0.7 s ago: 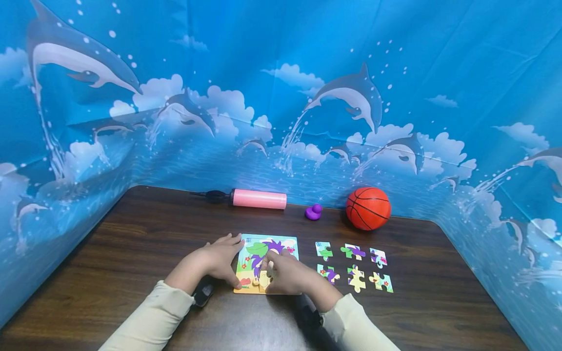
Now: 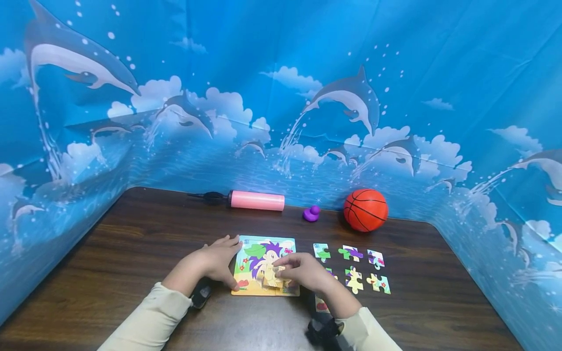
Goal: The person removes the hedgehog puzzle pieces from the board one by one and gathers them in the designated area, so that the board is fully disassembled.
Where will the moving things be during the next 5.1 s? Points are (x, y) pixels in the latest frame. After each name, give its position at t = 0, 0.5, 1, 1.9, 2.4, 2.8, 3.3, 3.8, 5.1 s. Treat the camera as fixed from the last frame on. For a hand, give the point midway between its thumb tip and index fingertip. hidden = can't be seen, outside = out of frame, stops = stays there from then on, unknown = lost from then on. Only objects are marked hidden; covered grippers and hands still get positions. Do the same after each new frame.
yellow and cream jigsaw piece with hedgehog body: (272, 278) (320, 280) (358, 301) (359, 302) (365, 301) stops
yellow and green corner jigsaw piece with gray rock: (291, 287) (291, 287) (291, 287) (291, 287) (285, 286) (285, 286) (285, 283) (296, 284) (389, 307)
right hand: (268, 271) (317, 275) (355, 297) (349, 289) (278, 281) (276, 283) (276, 281) (296, 277) (388, 303)

